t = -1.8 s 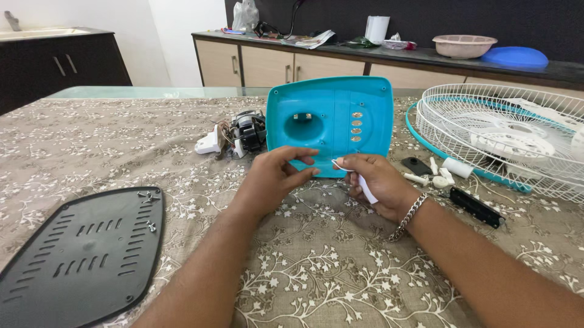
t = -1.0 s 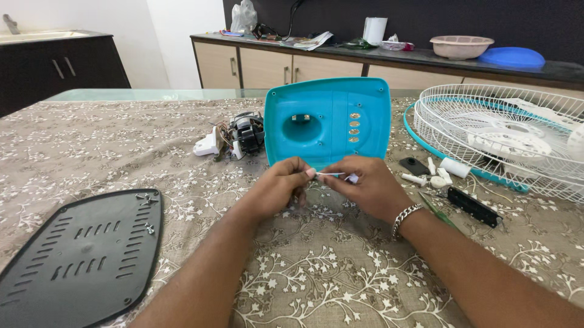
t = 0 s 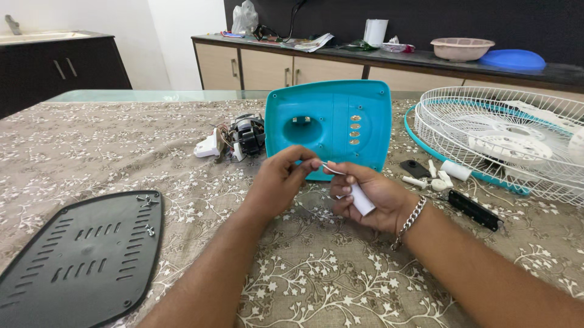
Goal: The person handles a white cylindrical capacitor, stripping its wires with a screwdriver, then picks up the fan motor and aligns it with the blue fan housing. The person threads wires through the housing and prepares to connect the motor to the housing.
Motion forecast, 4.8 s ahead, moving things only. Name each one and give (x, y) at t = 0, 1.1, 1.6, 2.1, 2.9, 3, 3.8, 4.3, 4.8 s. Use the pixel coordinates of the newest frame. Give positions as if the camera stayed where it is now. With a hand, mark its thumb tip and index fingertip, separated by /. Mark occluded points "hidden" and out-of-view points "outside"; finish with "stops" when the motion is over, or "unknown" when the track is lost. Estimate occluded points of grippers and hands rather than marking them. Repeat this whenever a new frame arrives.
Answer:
white cylindrical capacitor with wires: (361, 200) (352, 178) (342, 197) (343, 200) (348, 195) (346, 197) (360, 207) (358, 162) (354, 171)
left hand: (315, 165)/(315, 164) (312, 165)/(307, 179) (320, 162)/(323, 159) (317, 157)/(321, 162) (310, 158)/(311, 151) (314, 161)/(318, 156) (318, 169)/(315, 165) (303, 155)/(302, 156) (318, 171)/(319, 164)
right hand: (336, 163)/(328, 172) (325, 178)/(322, 178) (332, 163)/(321, 167) (338, 157)/(327, 164) (348, 149)/(339, 157) (345, 152)/(336, 159) (331, 170)/(319, 175) (334, 161)/(332, 163) (330, 172)/(329, 171)

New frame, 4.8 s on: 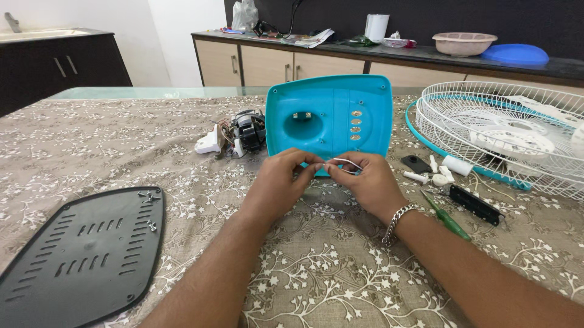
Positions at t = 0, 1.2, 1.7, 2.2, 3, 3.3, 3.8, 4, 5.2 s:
white cylindrical capacitor with wires: (353, 168) (349, 166) (325, 164) (321, 176) (328, 174) (350, 171) (351, 174) (352, 173) (362, 198)
left hand: (317, 168)/(318, 161) (312, 166)/(315, 165) (303, 155)/(299, 148) (310, 165)/(311, 160) (308, 161)/(306, 147) (314, 165)/(314, 157) (312, 158)/(309, 163) (312, 159)/(307, 164) (315, 171)/(318, 162)

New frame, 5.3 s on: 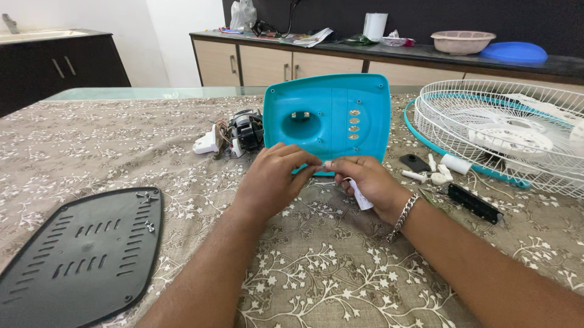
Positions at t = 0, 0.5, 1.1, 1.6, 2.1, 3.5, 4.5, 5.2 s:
white cylindrical capacitor with wires: (361, 197) (352, 173) (362, 203) (329, 178) (360, 202) (347, 175) (354, 204) (342, 174)
left hand: (315, 171)/(316, 166) (310, 170)/(311, 173) (315, 180)/(314, 172) (310, 174)/(310, 162) (310, 180)/(310, 165) (305, 165)/(309, 169) (307, 170)/(307, 162) (305, 164)/(307, 167)
right hand: (330, 163)/(330, 176) (325, 172)/(325, 171) (326, 173)/(332, 180) (324, 165)/(320, 171) (326, 171)/(323, 180) (318, 174)/(320, 167) (321, 164)/(317, 172) (319, 171)/(321, 170)

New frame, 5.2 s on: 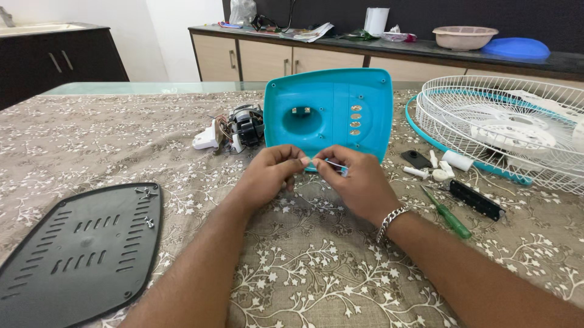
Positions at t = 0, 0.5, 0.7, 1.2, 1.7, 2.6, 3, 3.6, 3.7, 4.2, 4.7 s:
white cylindrical capacitor with wires: (344, 170) (357, 202) (346, 169) (357, 202) (341, 171) (345, 170) (355, 203) (356, 200) (357, 202) (347, 199) (351, 195)
left hand: (307, 160)/(309, 164) (310, 174)/(310, 163) (308, 166)/(304, 164) (306, 175)/(308, 159) (311, 168)/(308, 172) (305, 174)/(306, 156) (308, 169)/(309, 166) (306, 174)/(307, 157) (310, 171)/(308, 159) (302, 158)/(306, 154) (311, 168)/(313, 165)

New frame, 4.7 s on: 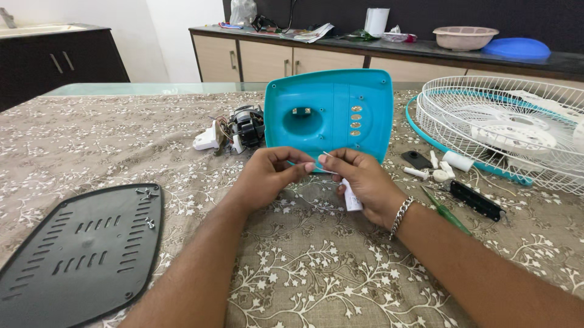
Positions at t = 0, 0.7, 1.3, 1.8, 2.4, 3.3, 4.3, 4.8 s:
white cylindrical capacitor with wires: (351, 196) (359, 206) (360, 205) (343, 175) (358, 190) (360, 196) (359, 193) (343, 164)
left hand: (311, 169)/(313, 167) (309, 173)/(308, 166) (310, 177)/(312, 160) (308, 172)/(304, 177) (313, 165)/(317, 154) (310, 171)/(310, 155) (316, 162)/(315, 155) (310, 160)/(311, 166)
right hand: (325, 158)/(323, 165) (324, 169)/(319, 176) (324, 170)/(320, 178) (318, 179)/(318, 171) (327, 156)/(325, 165) (328, 161)/(322, 169) (332, 154)/(325, 165) (322, 164)/(322, 162)

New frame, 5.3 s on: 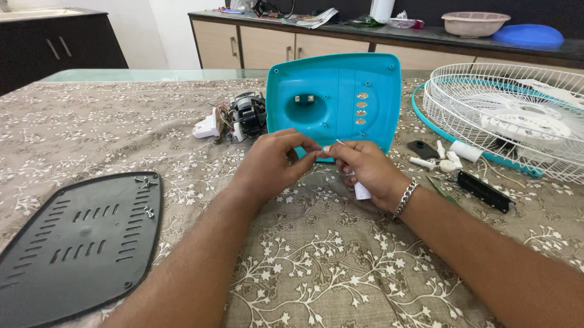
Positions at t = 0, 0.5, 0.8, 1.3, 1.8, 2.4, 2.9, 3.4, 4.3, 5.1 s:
white cylindrical capacitor with wires: (361, 190) (354, 193) (350, 184) (336, 176) (340, 179) (354, 182) (354, 182) (353, 181) (331, 159) (353, 178)
left hand: (317, 157)/(315, 150) (308, 149)/(310, 153) (320, 155)/(320, 142) (321, 134)/(315, 130) (317, 131)/(320, 131) (319, 142)/(321, 143) (315, 145)/(313, 140) (314, 146)/(312, 126) (315, 147)/(315, 144) (312, 140)/(314, 141)
right hand: (330, 148)/(327, 159) (323, 154)/(322, 151) (340, 136)/(336, 144) (340, 130)/(332, 134) (337, 133)/(329, 138) (328, 144)/(322, 147) (326, 145)/(318, 148) (329, 143)/(318, 148) (326, 145)/(319, 149) (332, 139)/(327, 141)

